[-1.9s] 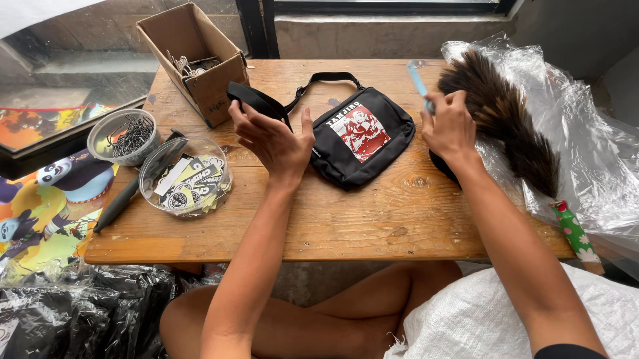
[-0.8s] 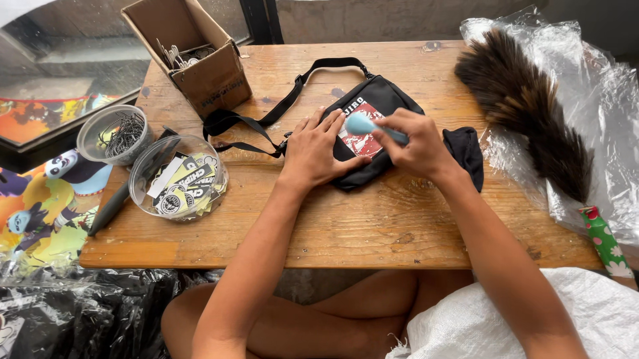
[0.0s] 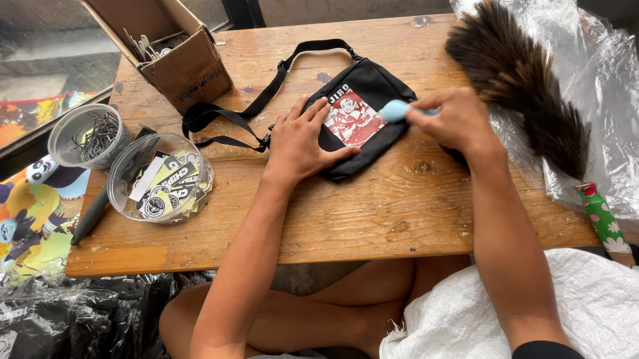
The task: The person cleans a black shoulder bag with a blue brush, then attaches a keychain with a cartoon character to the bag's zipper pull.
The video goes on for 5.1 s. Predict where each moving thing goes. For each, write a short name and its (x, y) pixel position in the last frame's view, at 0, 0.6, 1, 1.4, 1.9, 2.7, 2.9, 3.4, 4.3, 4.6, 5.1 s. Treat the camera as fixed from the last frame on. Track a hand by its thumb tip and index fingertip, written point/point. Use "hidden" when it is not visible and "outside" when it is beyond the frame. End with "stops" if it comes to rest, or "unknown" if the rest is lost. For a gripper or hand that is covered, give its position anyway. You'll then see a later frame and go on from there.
black shoulder bag with red and white print: (357, 120) (356, 122) (365, 119) (360, 122) (362, 122) (366, 126) (366, 125) (363, 126) (367, 125) (369, 126) (364, 128)
light blue brush: (410, 112) (369, 135) (360, 120) (378, 102) (342, 131) (355, 121) (359, 114) (360, 109) (366, 105) (356, 119) (376, 105)
left hand: (357, 158)/(330, 112) (349, 154)/(336, 101) (355, 163)/(326, 92) (350, 167)/(325, 108) (354, 171)/(322, 109) (353, 172)/(327, 106) stops
right hand: (414, 118)/(410, 112) (373, 141)/(368, 134) (364, 132)/(358, 127) (386, 114)/(375, 106) (347, 141)/(335, 134) (361, 127)/(352, 118) (367, 122)/(359, 114) (370, 117)/(360, 105) (368, 118)/(366, 104) (358, 129)/(353, 117) (380, 115)/(373, 104)

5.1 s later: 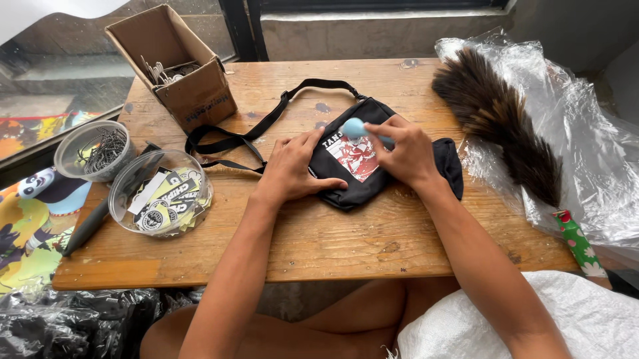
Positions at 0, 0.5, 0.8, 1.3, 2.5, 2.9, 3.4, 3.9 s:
black shoulder bag with red and white print: (357, 154) (361, 152) (359, 152) (348, 140) (334, 116) (344, 114) stops
light blue brush: (368, 134) (363, 136) (352, 143) (386, 134) (374, 124) (364, 129) (349, 137) (395, 106)
left hand: (346, 195)/(325, 134) (346, 194)/(324, 132) (344, 192)/(324, 130) (331, 176)/(306, 125) (325, 150)/(321, 143) (320, 137)/(315, 139) (324, 142)/(314, 127) (322, 136)/(321, 125)
right hand: (372, 143)/(366, 133) (367, 149)/(361, 139) (357, 152)/(352, 144) (388, 141)/(384, 132) (381, 136)/(378, 132) (364, 137)/(371, 133) (352, 150)/(356, 144) (395, 116)/(403, 114)

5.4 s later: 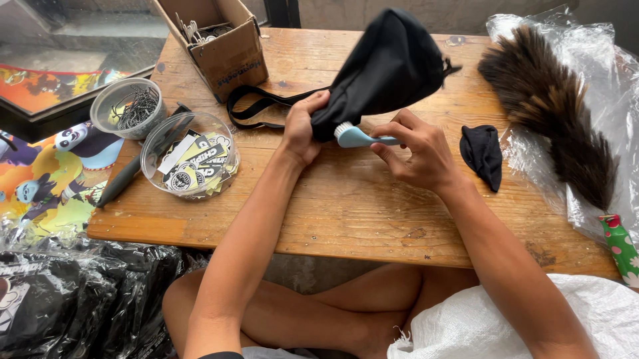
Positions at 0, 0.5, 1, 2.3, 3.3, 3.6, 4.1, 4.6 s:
black shoulder bag with red and white print: (379, 72) (376, 96) (382, 109) (378, 104) (374, 87) (366, 81) (368, 86) (378, 100)
light blue brush: (367, 139) (420, 97) (396, 115) (442, 109) (403, 114) (438, 96) (433, 100) (415, 107)
left hand: (329, 98)/(338, 99) (332, 100)/(343, 97) (361, 126)/(357, 115) (360, 114)/(350, 102) (359, 114)/(363, 123) (348, 104)/(354, 114) (371, 124)/(365, 124) (382, 148)/(383, 147)
right hand: (374, 149)/(372, 140) (427, 112)/(431, 101) (398, 125)/(404, 120) (446, 116)/(449, 111) (405, 123)/(409, 116) (438, 104)/(446, 101) (433, 110)/(442, 105) (419, 117)/(424, 106)

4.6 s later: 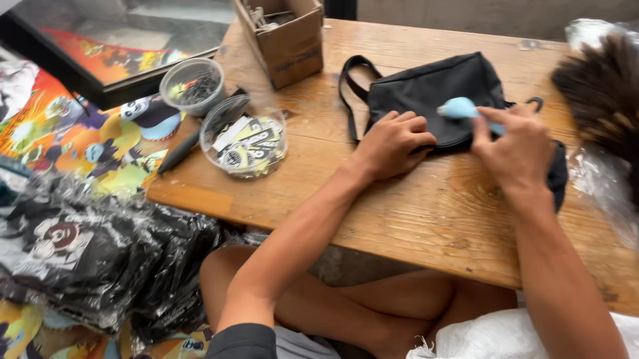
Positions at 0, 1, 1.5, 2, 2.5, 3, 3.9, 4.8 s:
black shoulder bag with red and white print: (435, 102) (440, 111) (430, 103) (417, 65) (391, 83) (394, 83) (441, 97) (484, 99)
light blue brush: (473, 114) (442, 109) (547, 84) (512, 106) (476, 141) stops
left hand: (432, 152)/(433, 151) (435, 161)/(434, 160) (427, 130)/(422, 129) (380, 84)/(378, 85) (356, 81)/(358, 73) (370, 89)/(356, 70) (430, 127)/(439, 96) (448, 142)/(461, 109)
right hand: (476, 124)/(483, 113) (469, 117)/(463, 101) (562, 108)/(574, 79) (522, 122)/(524, 106) (496, 134)/(440, 117) (403, 190)/(403, 147) (414, 175)/(404, 162) (435, 143)/(437, 114)

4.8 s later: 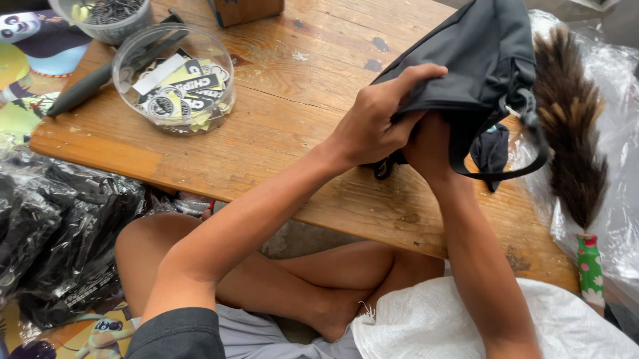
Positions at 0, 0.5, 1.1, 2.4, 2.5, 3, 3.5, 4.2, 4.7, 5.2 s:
black shoulder bag with red and white print: (464, 70) (460, 68) (403, 56) (412, 55) (416, 50) (374, 20) (395, 24) (435, 44) (449, 63) (446, 66)
left hand: (420, 114)/(441, 77) (412, 97)/(424, 59) (361, 44)/(363, 17) (388, 91)/(410, 53) (379, 72)/(390, 39) (320, 17)/(318, 7) (359, 37)/(356, 24) (404, 97)/(424, 59) (425, 124)/(451, 103) (438, 142)/(456, 77)
right hand: (406, 114)/(412, 82) (404, 117)/(418, 97) (370, 146)/(380, 142) (403, 118)/(393, 82) (409, 128)/(397, 87) (338, 142)/(353, 98) (420, 99)/(418, 91) (385, 134)/(410, 109) (399, 110)/(395, 115) (423, 106)/(422, 107)

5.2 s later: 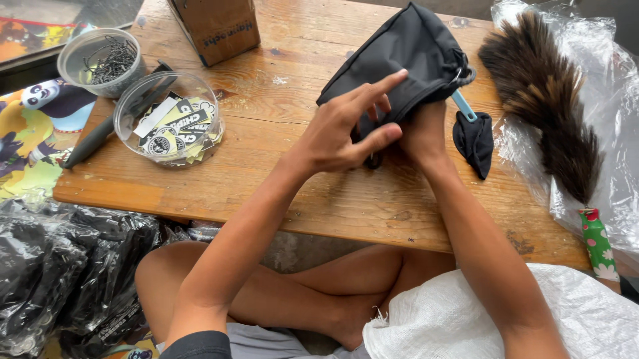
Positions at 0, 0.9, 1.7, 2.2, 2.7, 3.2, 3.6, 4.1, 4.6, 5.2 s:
black shoulder bag with red and white print: (401, 70) (383, 78) (367, 77) (369, 71) (369, 72) (364, 80) (371, 89) (342, 81) (338, 80) (332, 75)
left hand: (400, 141)/(402, 81) (335, 145)/(346, 89) (336, 119)/(325, 98) (323, 110)/(321, 97) (324, 116)/(321, 94) (361, 107)/(318, 98) (379, 121)/(335, 117) (356, 103)/(346, 69) (366, 101)/(352, 111) (372, 133)/(360, 105)
right hand: (394, 109)/(394, 110) (420, 112)/(438, 139) (423, 128)/(424, 86) (400, 110)/(421, 98) (394, 117)/(422, 107) (381, 118)/(413, 106) (404, 96)/(435, 87) (384, 113)/(394, 95) (370, 129)/(381, 128) (444, 126)/(480, 105)

